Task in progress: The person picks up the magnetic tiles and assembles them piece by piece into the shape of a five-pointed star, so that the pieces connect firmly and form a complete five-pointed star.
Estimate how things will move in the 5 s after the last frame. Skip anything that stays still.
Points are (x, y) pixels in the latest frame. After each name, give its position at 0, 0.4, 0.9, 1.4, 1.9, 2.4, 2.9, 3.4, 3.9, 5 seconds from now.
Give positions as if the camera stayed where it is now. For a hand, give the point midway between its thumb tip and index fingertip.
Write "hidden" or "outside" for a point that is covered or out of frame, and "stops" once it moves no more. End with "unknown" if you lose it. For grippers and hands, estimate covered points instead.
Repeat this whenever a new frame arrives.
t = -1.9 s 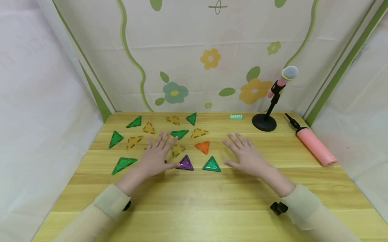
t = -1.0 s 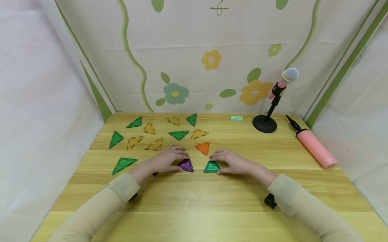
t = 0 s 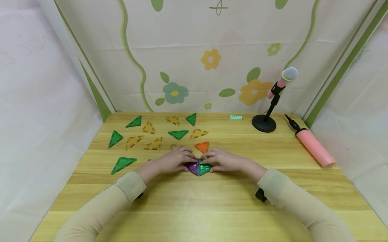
orange triangular magnetic tile: (203, 147) (203, 147) (204, 148) (213, 154) (216, 159) stops
yellow equilateral magnetic tile: (174, 147) (174, 147) (174, 147) (174, 147) (174, 147) (174, 147) (174, 147) (176, 149) (177, 148) (200, 144)
left hand: (192, 167) (192, 166) (191, 165) (191, 164) (193, 163) (196, 161) (181, 150) (177, 151) (177, 151) (198, 141)
right hand: (205, 169) (205, 157) (204, 151) (211, 156) (213, 164) (212, 166) (212, 166) (214, 165) stops

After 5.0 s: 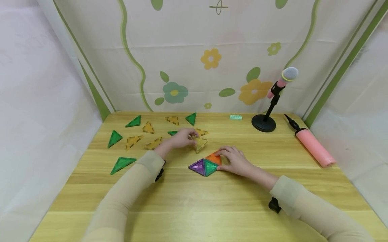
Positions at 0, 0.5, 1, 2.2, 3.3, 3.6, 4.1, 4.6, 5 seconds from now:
yellow equilateral magnetic tile: (200, 144) (209, 148) stops
purple triangular magnetic tile: hidden hidden hidden (156, 165) (176, 154) (185, 154) (192, 155) (195, 159) (196, 159)
left hand: (198, 141) (207, 144) (208, 147) (157, 170) (177, 157) (186, 157) (193, 160) (194, 161) (189, 146)

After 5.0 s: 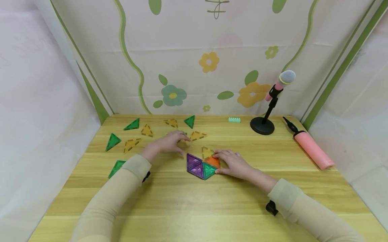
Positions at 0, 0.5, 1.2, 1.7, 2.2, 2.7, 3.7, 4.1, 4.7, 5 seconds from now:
green right-triangle magnetic tile: (177, 137) (177, 137) (178, 136) (178, 136) (178, 137) (180, 137) (188, 140) (193, 140) stops
left hand: (187, 149) (179, 137) (178, 138) (178, 138) (178, 138) (179, 138) (185, 140) (190, 140) (183, 133) (175, 129)
right hand: (214, 165) (215, 166) (212, 152) (197, 140) (197, 138) (205, 139) unknown

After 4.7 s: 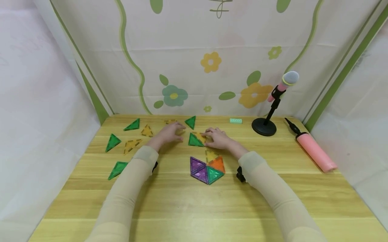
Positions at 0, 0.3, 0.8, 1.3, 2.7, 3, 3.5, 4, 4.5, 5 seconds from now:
green right-triangle magnetic tile: (191, 122) (191, 122) (191, 122) (191, 122) (195, 127) (198, 127) stops
left hand: (184, 134) (176, 130) (172, 129) (172, 130) (169, 129) (170, 130) stops
right hand: (202, 140) (203, 142) (204, 142) (195, 134) (201, 133) (204, 130) (199, 132) (200, 133) (199, 128) (195, 131)

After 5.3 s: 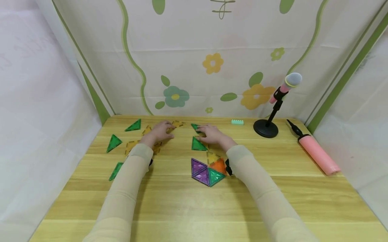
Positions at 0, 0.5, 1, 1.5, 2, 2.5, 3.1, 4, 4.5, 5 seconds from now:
yellow right-triangle magnetic tile: (177, 124) (178, 123) (181, 123) (185, 124) (190, 124) stops

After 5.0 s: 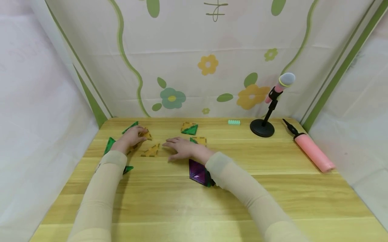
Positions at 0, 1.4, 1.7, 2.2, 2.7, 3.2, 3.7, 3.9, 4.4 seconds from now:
yellow right-triangle magnetic tile: (147, 135) (148, 137) (150, 138) (155, 142) (161, 144) (168, 144) (173, 143) stops
yellow right-triangle magnetic tile: (152, 151) (172, 152) (172, 151) (172, 152) (175, 150) (179, 146) stops
left hand: (145, 135) (147, 136) (149, 138) (154, 143) (160, 145) (168, 145) (173, 144) (172, 145) (147, 146)
right hand: (164, 153) (174, 154) (176, 154) (176, 153) (178, 152) (180, 146) stops

